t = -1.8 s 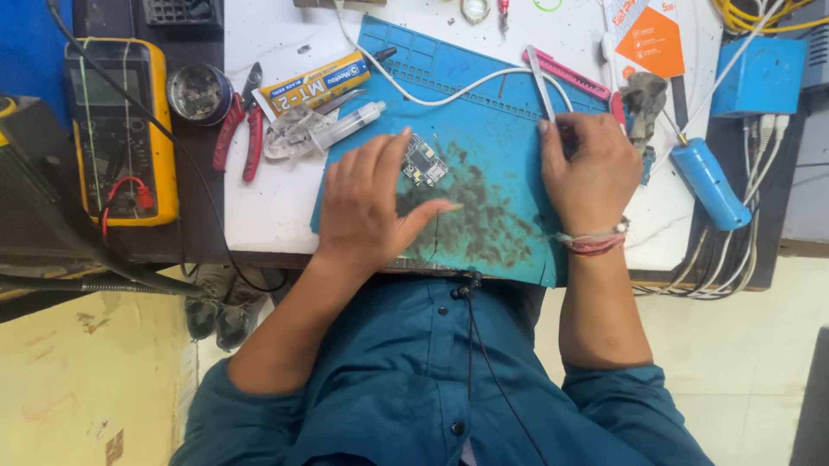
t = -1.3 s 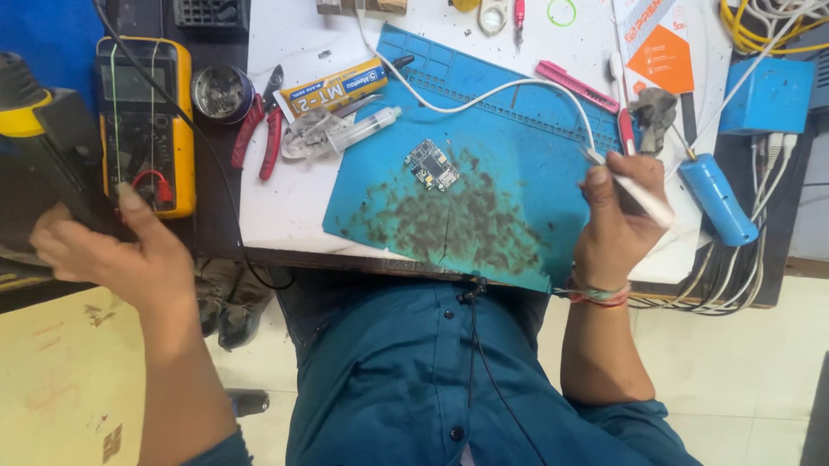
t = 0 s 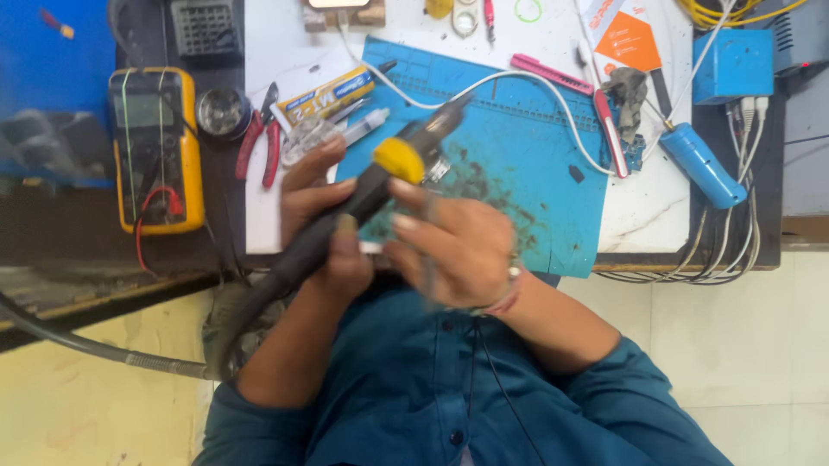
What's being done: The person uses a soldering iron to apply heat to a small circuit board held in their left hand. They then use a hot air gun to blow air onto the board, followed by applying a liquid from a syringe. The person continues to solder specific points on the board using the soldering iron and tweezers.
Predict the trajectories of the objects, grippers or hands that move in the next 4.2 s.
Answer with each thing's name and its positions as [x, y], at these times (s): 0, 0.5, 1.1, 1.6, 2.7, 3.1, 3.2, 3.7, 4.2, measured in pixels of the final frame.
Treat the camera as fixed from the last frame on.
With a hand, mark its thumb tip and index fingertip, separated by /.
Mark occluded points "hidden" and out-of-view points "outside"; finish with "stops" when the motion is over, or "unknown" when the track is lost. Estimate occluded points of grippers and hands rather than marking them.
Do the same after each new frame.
black and yellow hot air gun: [386, 175] [395, 65] [390, 72] [388, 71] [391, 66] [380, 64] [370, 73] [388, 77] [382, 75]
metal tweezers: [429, 246] [526, 197] [511, 189] [507, 187] [476, 123] [493, 113] [528, 128] [518, 180] [511, 190]
left hand: [347, 219]/[334, 178] [417, 15]/[397, 39] [416, 44]/[399, 70] [435, 62]/[417, 88] [423, 73]/[412, 94] [433, 81]/[415, 96] [433, 83]/[413, 106] [454, 84]/[429, 116] [449, 84]/[422, 113]
right hand: [407, 238]/[408, 213] [503, 182]/[505, 166] [483, 179]/[486, 163] [481, 181]/[487, 165] [423, 129]/[454, 103] [448, 130]/[476, 101] [496, 129]/[508, 102] [498, 176]/[502, 157] [486, 182]/[493, 167]

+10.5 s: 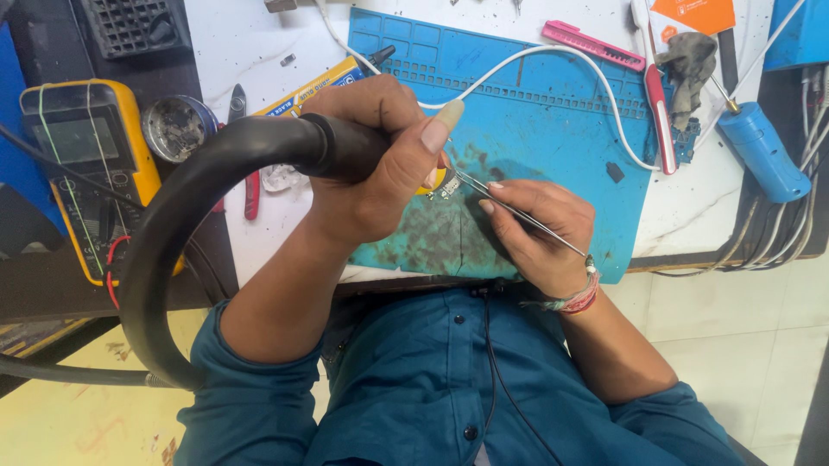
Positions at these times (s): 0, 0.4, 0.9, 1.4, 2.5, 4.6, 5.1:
black and yellow hot air gun: [359, 150] [359, 151] [358, 150] [336, 153] outside outside outside
metal tweezers: [521, 214] [521, 214] [518, 214] [524, 202] [521, 220] [539, 118] [539, 118]
small circuit board: [444, 185] [444, 185] [444, 185] [444, 185] [444, 185] [387, 214] [396, 212]
left hand: [443, 124]/[419, 159] [441, 123]/[422, 157] [441, 124]/[421, 157] [409, 123]/[397, 154] outside [410, 219]/[396, 171] [412, 220]/[400, 164]

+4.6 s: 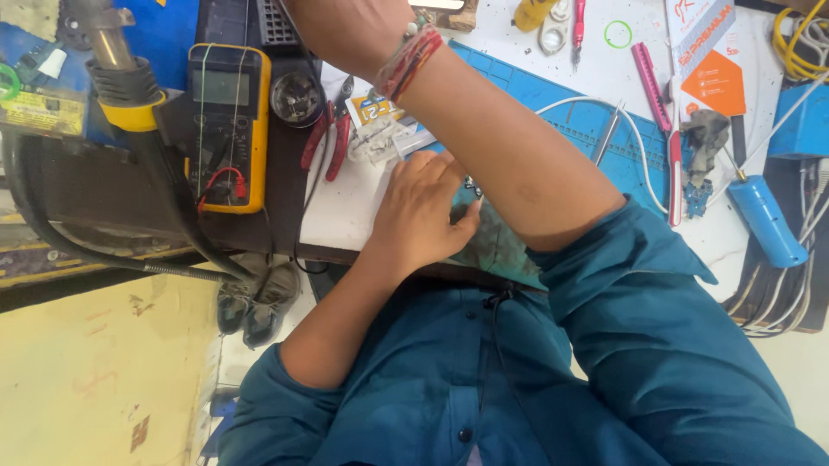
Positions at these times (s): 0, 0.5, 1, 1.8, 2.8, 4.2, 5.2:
small circuit board: [471, 185] [480, 183] [485, 168] [481, 153] [481, 151] [483, 152] hidden
gray-handled soldering iron: hidden hidden [516, 62] [561, 241] [547, 244] stops
left hand: [474, 206]/[473, 163] [476, 207]/[478, 157] [475, 208]/[477, 153] [474, 205]/[473, 153] [475, 205]/[474, 182] [475, 207]/[474, 183] unknown

